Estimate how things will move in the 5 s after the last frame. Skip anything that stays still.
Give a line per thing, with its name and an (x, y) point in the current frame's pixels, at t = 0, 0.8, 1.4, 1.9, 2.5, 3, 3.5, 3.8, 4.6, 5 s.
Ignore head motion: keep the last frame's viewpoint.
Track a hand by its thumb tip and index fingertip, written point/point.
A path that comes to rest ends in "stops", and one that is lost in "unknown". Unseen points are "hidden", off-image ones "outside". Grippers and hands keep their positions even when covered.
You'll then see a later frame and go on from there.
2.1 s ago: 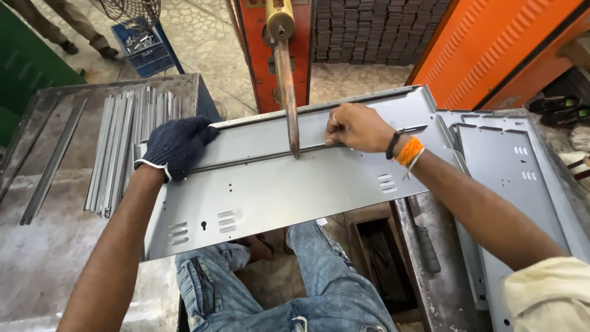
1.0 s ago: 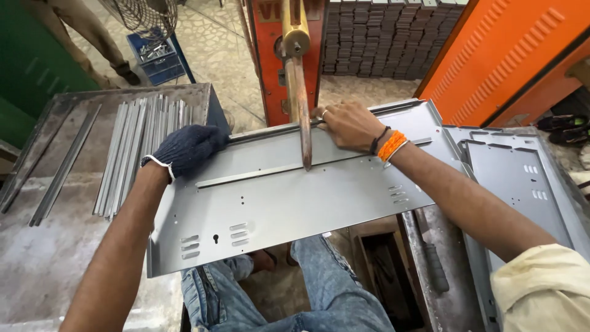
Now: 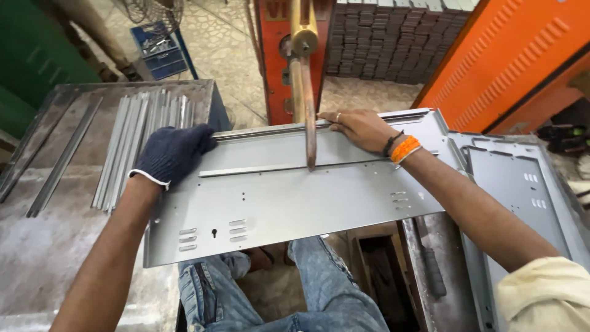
grey sheet-metal panel with vents: (304, 184) (303, 186) (307, 183) (309, 183) (308, 182) (310, 183) (310, 187) (307, 185) (306, 202) (309, 217)
thin metal strip: (318, 125) (310, 128) (316, 129) (311, 129) (306, 128) (308, 129) (311, 130) (313, 127) (314, 142) (319, 156)
thin metal strip: (318, 164) (316, 167) (319, 168) (319, 169) (319, 169) (321, 170) (322, 170) (322, 166) (320, 165) (324, 183)
left hand: (207, 143)/(209, 135) (187, 145)/(193, 133) (197, 143)/(188, 146) (171, 116)/(188, 117) (179, 124)/(190, 121) (199, 146)/(200, 132) (195, 145)/(197, 140) (197, 146)/(198, 139) (195, 157)/(200, 146) (191, 176)/(200, 161)
right hand: (331, 128)/(320, 112) (336, 128)/(320, 113) (331, 130)/(320, 114) (327, 129)/(329, 126) (327, 130)/(330, 131) (329, 131)/(327, 129) (331, 130)/(331, 124) (332, 127)/(340, 128) (334, 144)/(349, 146) (340, 160)/(352, 160)

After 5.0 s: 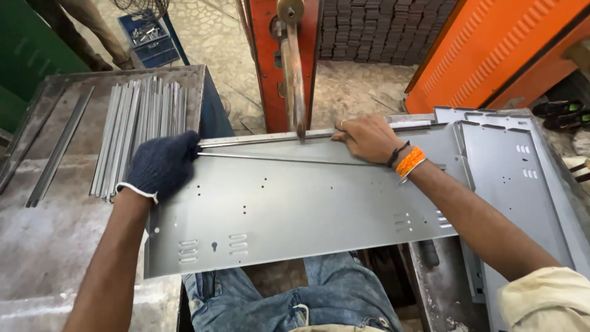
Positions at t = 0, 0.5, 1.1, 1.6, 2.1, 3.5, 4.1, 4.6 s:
grey sheet-metal panel with vents: (306, 196) (309, 201) (312, 196) (366, 195) (364, 194) (336, 193) (264, 213) (243, 220)
thin metal strip: (313, 134) (314, 139) (317, 135) (369, 134) (368, 133) (335, 131) (276, 145) (251, 149)
thin metal strip: (320, 161) (321, 167) (326, 164) (385, 168) (385, 171) (361, 185) (294, 201) (280, 201)
left hand: (187, 160)/(195, 144) (186, 165)/(194, 150) (195, 159)/(200, 148) (258, 144)/(256, 140) (255, 145)/(253, 140) (234, 143)/(213, 151) (183, 159)/(165, 132) (277, 148)/(270, 145)
right hand: (335, 137)/(347, 137) (337, 139)/(352, 139) (342, 139)/(347, 135) (385, 138)/(399, 136) (386, 139)/(394, 135) (361, 133)/(371, 126) (324, 140)/(341, 140) (315, 143)/(335, 144)

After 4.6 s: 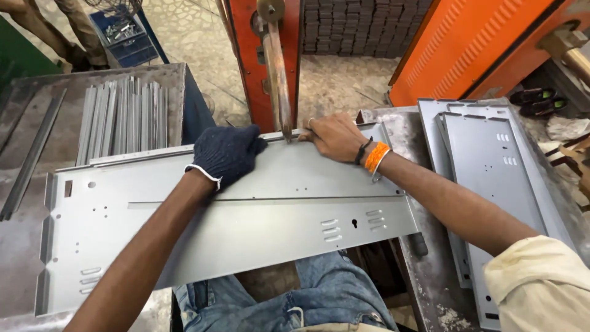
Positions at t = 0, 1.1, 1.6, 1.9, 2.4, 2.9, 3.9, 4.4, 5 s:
grey sheet-metal panel with vents: (230, 219) (168, 237) (174, 236) (175, 233) (242, 277) (258, 283) (240, 289) (215, 297) outside
thin metal strip: (235, 146) (172, 158) (173, 159) (173, 158) (237, 219) (254, 230) (226, 233) (182, 258) outside
thin metal strip: (267, 198) (203, 216) (204, 222) (206, 222) (267, 271) (282, 276) (318, 247) (276, 268) (193, 248)
thin metal strip: hidden hidden hidden hidden hidden hidden (272, 273) (266, 284) (190, 252)
left hand: (261, 144)/(254, 141) (203, 155)/(191, 154) (204, 160)/(189, 162) (208, 161)/(192, 165) (262, 216)/(248, 219) (276, 240)/(260, 231) (251, 227)/(249, 228) (209, 239)/(206, 237) (56, 315)/(45, 303)
right hand: (301, 137)/(321, 137) (309, 134)/(310, 130) (319, 133)/(317, 130) (318, 127)/(306, 115) (336, 198)/(330, 180) (322, 218)/(321, 202) (347, 252)/(349, 238) (314, 248)/(299, 246) (246, 240)/(238, 232)

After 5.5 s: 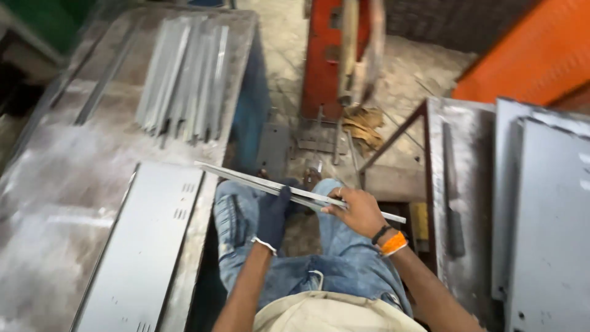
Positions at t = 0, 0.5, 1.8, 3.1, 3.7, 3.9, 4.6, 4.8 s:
grey sheet-metal panel with vents: (553, 235) (553, 235) (542, 225) (346, 127) (352, 120) (351, 123) (359, 119) (366, 117)
thin metal strip: (302, 193) (474, 213) outside (441, 83) (485, 103) (418, 74) (396, 88) (398, 90)
thin metal strip: (300, 196) (473, 215) (532, 226) (329, 113) (358, 95) (365, 101) (368, 103) (370, 101)
left hand: (285, 189)/(294, 185) (460, 224)/(464, 222) (521, 230)/(503, 224) (310, 102)/(303, 105) (281, 51)/(277, 45) (283, 59)/(281, 41) (282, 87)/(276, 82) (283, 90)/(277, 83)
right hand: (324, 210)/(330, 200) (486, 246)/(492, 249) outside (436, 135)/(414, 141) (520, 117)/(521, 107) (449, 85)/(458, 76) (413, 113)/(422, 91) (412, 108)/(421, 95)

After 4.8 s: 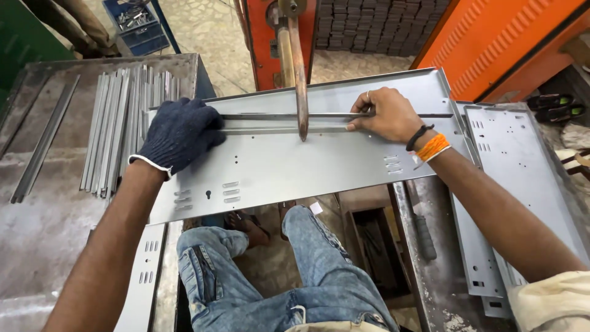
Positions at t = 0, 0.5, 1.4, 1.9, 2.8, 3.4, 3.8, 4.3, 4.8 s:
grey sheet-metal panel with vents: (309, 146) (309, 144) (309, 143) (304, 145) (305, 144) (309, 144) (306, 148) (312, 149) (317, 180)
thin metal strip: (332, 116) (329, 118) (447, 97) (337, 112) (320, 89) (321, 90) (321, 91) (313, 90) (321, 115)
thin metal strip: (309, 130) (306, 135) (304, 136) (323, 129) (333, 118) (325, 105) (325, 96) (323, 94) (331, 118)
left hand: (222, 134)/(215, 128) (223, 137)/(211, 127) (217, 130)/(210, 131) (226, 125)/(222, 125) (236, 112)/(231, 110) (247, 119)/(241, 116) (240, 93)/(235, 84) (221, 98)/(213, 94) (217, 128)/(214, 117)
right hand: (350, 130)/(356, 116) (348, 136)/(352, 117) (469, 109)/(477, 94) (365, 116)/(374, 109) (353, 90)/(354, 89) (349, 105)/(355, 89) (352, 98)/(351, 89) (344, 90)/(348, 88) (346, 118)/(355, 114)

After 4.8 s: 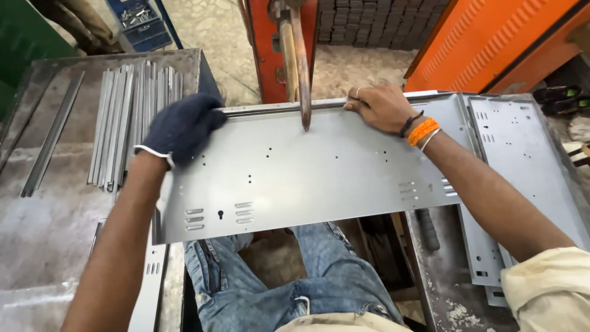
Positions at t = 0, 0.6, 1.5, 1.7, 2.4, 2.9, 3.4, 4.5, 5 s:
grey sheet-metal panel with vents: (318, 168) (313, 159) (315, 159) (314, 158) (318, 164) (313, 192) (310, 182) (347, 177) (366, 179)
thin metal strip: (323, 103) (314, 102) (311, 103) (311, 103) (319, 102) (314, 133) (317, 117) (352, 112) (369, 117)
thin metal strip: (332, 107) (317, 108) (312, 108) (312, 106) (319, 108) (314, 138) (320, 121) (354, 116) (370, 120)
left hand: (220, 116)/(216, 106) (190, 116)/(184, 110) (186, 115)/(189, 115) (186, 113)/(190, 114) (198, 122)/(201, 113) (198, 151)/(202, 144) (196, 135)/(201, 123) (232, 130)/(233, 121) (252, 136)/(253, 128)
right hand: (347, 107)/(356, 104) (350, 103)/(342, 87) (346, 102)/(338, 90) (348, 101)/(339, 89) (347, 101)/(350, 96) (343, 136)/(356, 136) (348, 119)/(359, 122) (370, 116)/(386, 114) (390, 121)/(410, 123)

